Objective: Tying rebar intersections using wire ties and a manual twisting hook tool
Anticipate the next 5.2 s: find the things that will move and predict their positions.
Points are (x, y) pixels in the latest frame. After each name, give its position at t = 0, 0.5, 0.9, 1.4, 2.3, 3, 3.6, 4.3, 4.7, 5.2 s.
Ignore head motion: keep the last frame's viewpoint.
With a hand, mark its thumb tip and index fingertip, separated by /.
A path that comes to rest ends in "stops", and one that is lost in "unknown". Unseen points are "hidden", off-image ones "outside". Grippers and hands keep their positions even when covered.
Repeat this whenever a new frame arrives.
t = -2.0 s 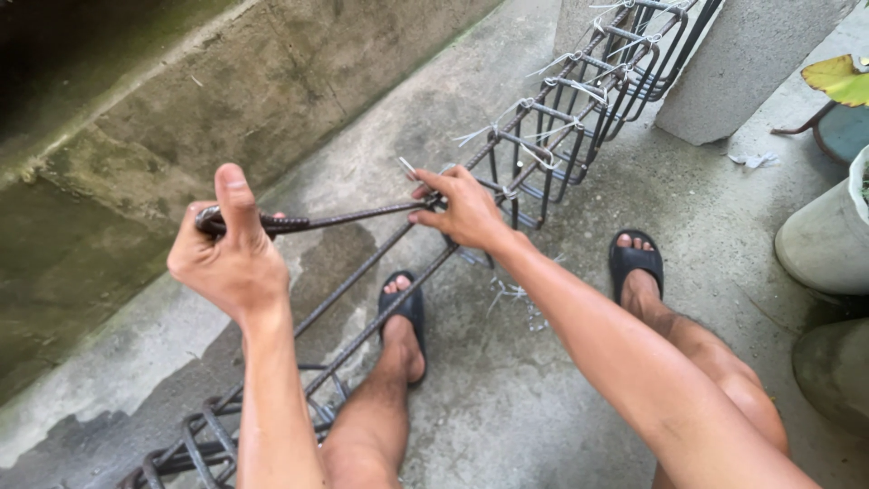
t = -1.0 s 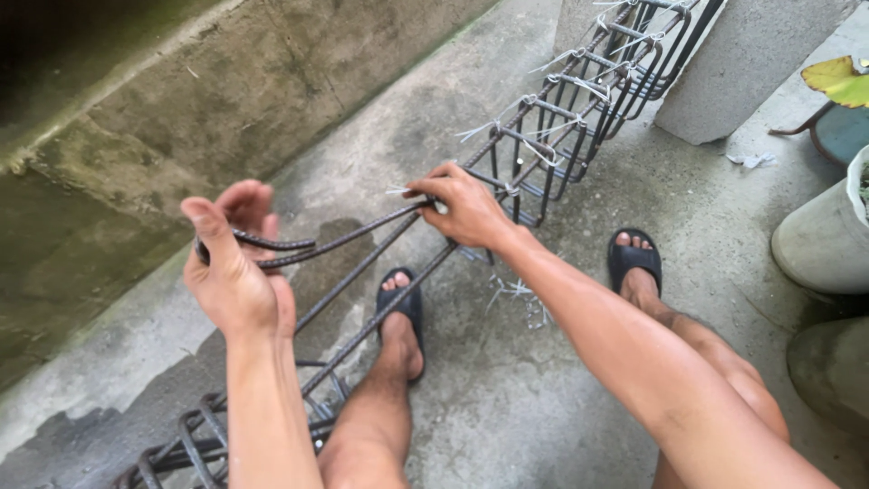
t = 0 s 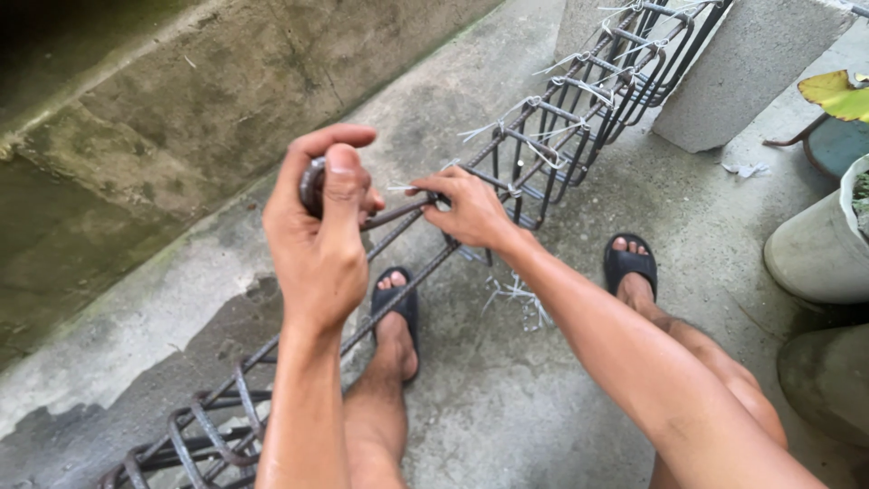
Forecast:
bent rebar twisting hook tool: (373, 216) (349, 228) (348, 226) (342, 233) (342, 235) (357, 242) (379, 234) (444, 196) (469, 176) (357, 182)
silver wire tie: (413, 190) (415, 190) (428, 181) (428, 181) (428, 181) (414, 177) (409, 182) hidden hidden (416, 186)
left hand: (341, 149)/(367, 134) (294, 153)/(300, 152) (285, 154)/(294, 151) (277, 167)/(283, 162) (253, 171)/(267, 168) (284, 194)/(307, 162) (337, 222)/(380, 152) (454, 233)/(454, 171) (488, 214)/(481, 152) (286, 148)/(292, 103)
right hand: (425, 215)/(412, 188) (423, 224)/(417, 181) (437, 286)/(411, 261) (499, 414)/(398, 339) (450, 305)/(428, 303) (439, 213)/(422, 170) (422, 183)/(416, 189) (432, 229)/(436, 204) (430, 217)/(432, 205) (424, 205)/(408, 181)

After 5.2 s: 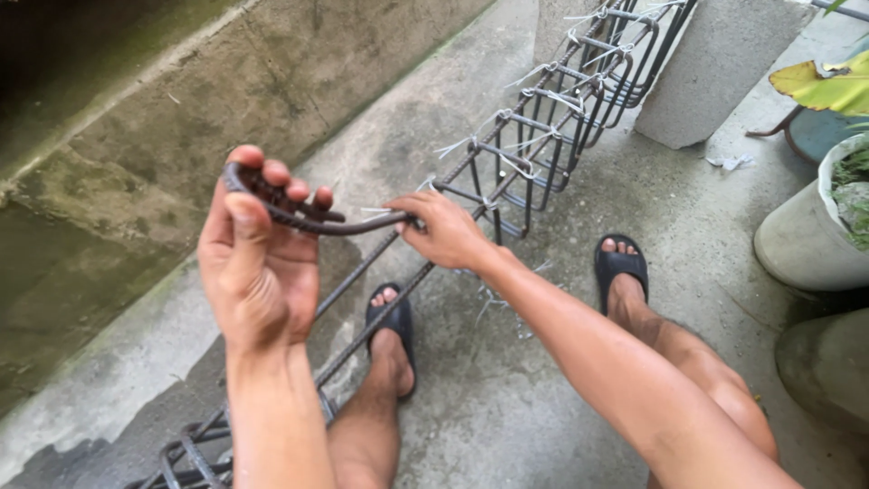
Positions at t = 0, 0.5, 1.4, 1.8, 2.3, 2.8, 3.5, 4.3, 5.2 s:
bent rebar twisting hook tool: (319, 225) (478, 254) (341, 208) (343, 197) (340, 194) (323, 188) (320, 196) stops
left hand: (242, 204)/(250, 156) (525, 277)/(529, 231) (318, 186)/(302, 158) (331, 170)/(309, 142) (327, 167)/(301, 150) (295, 167)/(276, 158) (295, 175)/(272, 169) stops
right hand: (406, 230)/(388, 207) (405, 259)/(394, 229) (417, 223)/(406, 208) (410, 218)/(399, 205) (417, 219)/(401, 206) (424, 214)/(399, 209) (380, 210)/(421, 212) (400, 226)/(417, 208) (391, 220)/(420, 201)

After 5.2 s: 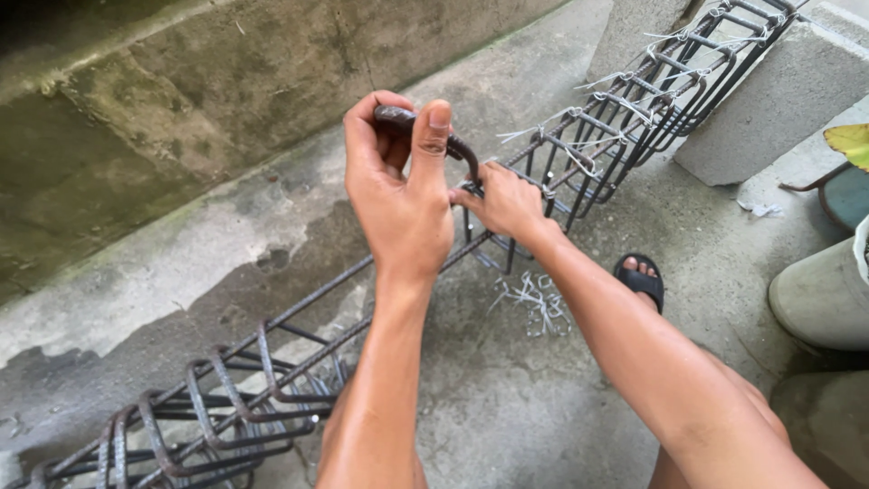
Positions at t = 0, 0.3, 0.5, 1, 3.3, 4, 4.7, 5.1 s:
bent rebar twisting hook tool: (454, 144) (457, 145) (449, 146) (447, 150) (189, 379) (263, 391) (275, 460) (272, 444)
silver wire tie: (468, 187) hidden hidden hidden hidden (478, 168) stops
left hand: (444, 117)/(416, 108) (447, 115)/(419, 107) (437, 116)/(407, 107) (434, 123)/(402, 121) (234, 459)/(234, 416) (294, 460)/(290, 424) outside outside/(299, 484)

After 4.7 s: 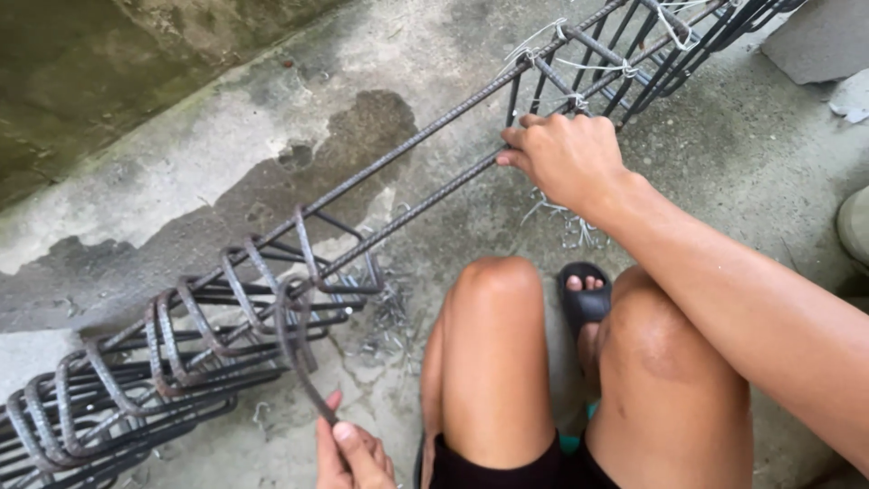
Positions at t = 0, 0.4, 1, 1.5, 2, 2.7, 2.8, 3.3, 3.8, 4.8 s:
bent rebar twisting hook tool: (301, 364) (298, 350) (258, 322) (270, 304) (262, 306) (268, 305) (275, 298) (280, 310) (285, 312) (270, 372)
left hand: (334, 436)/(327, 405) (327, 418)/(325, 387) (296, 396)/(295, 363) (305, 366)/(316, 340) (304, 364)/(314, 339) (307, 362)/(318, 340) (309, 361)/(320, 339) (316, 365)/(328, 343) (313, 372)/(329, 354) (314, 429)/(316, 398)
right hand: (507, 156)/(518, 137) (516, 145)/(526, 121) (534, 146)/(530, 118) (537, 140)/(542, 130) (536, 140)/(540, 134) (537, 140)/(542, 135) (537, 141)/(543, 136) (543, 138)/(547, 132) (537, 139)/(546, 136) (534, 141)/(544, 139)

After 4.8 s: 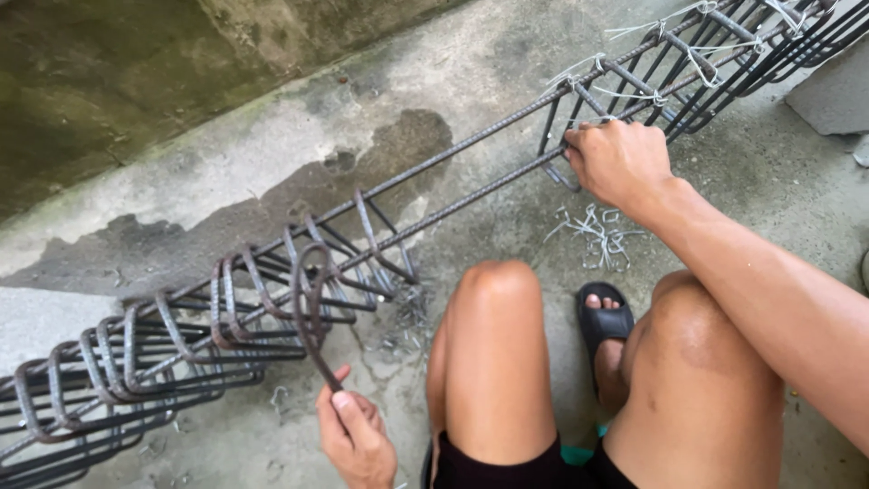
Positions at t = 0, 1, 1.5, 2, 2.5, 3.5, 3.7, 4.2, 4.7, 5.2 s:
bent rebar twisting hook tool: (310, 340) (332, 336) (288, 292) (336, 269) (298, 274) (315, 301) (382, 298) (352, 295) (320, 256) (392, 235)
rectangular rebar stirrup: (377, 236) (377, 236) (377, 236) (377, 236) (377, 236) (428, 221) (427, 222) (437, 215) (437, 215) (457, 206)
left hand: (345, 398)/(349, 371) (351, 393)/(361, 373) (334, 351)/(350, 343) (358, 324)/(374, 316) (342, 327)/(360, 322) (350, 362)/(369, 355) (385, 362)/(405, 361) (382, 360)/(401, 352) (358, 311)/(378, 306) (387, 290)/(409, 294)

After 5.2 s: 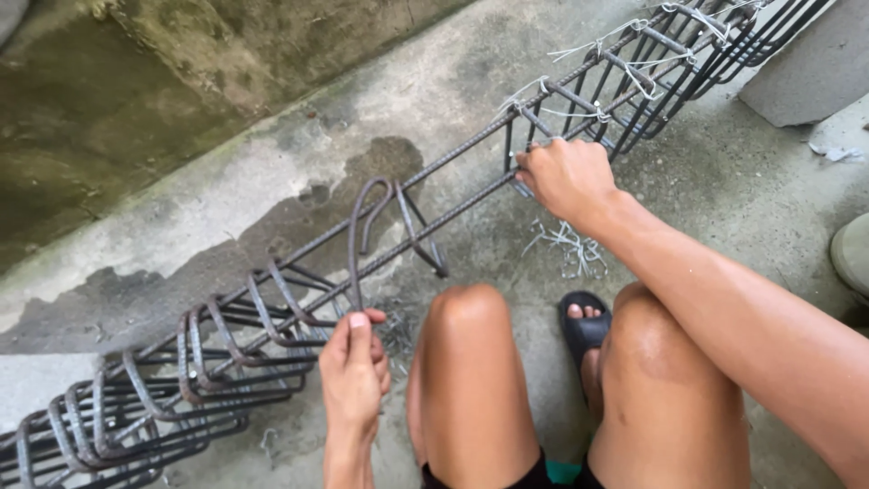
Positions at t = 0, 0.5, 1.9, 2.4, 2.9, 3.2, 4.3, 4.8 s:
bent rebar twisting hook tool: (354, 265) (359, 257) (355, 245) (388, 300) (419, 301) (428, 298) (381, 228) (397, 219)
rectangular rebar stirrup: (418, 228) (414, 232) (438, 226) (442, 221) (444, 219) (450, 217) (470, 200) (470, 200)
left hand: (355, 320)/(377, 322) (357, 307)/(380, 303) (364, 297)/(386, 302) (398, 366)/(419, 354) (429, 366)/(448, 354) (429, 358)/(448, 345) (402, 266)/(423, 258) (408, 258)/(431, 253)

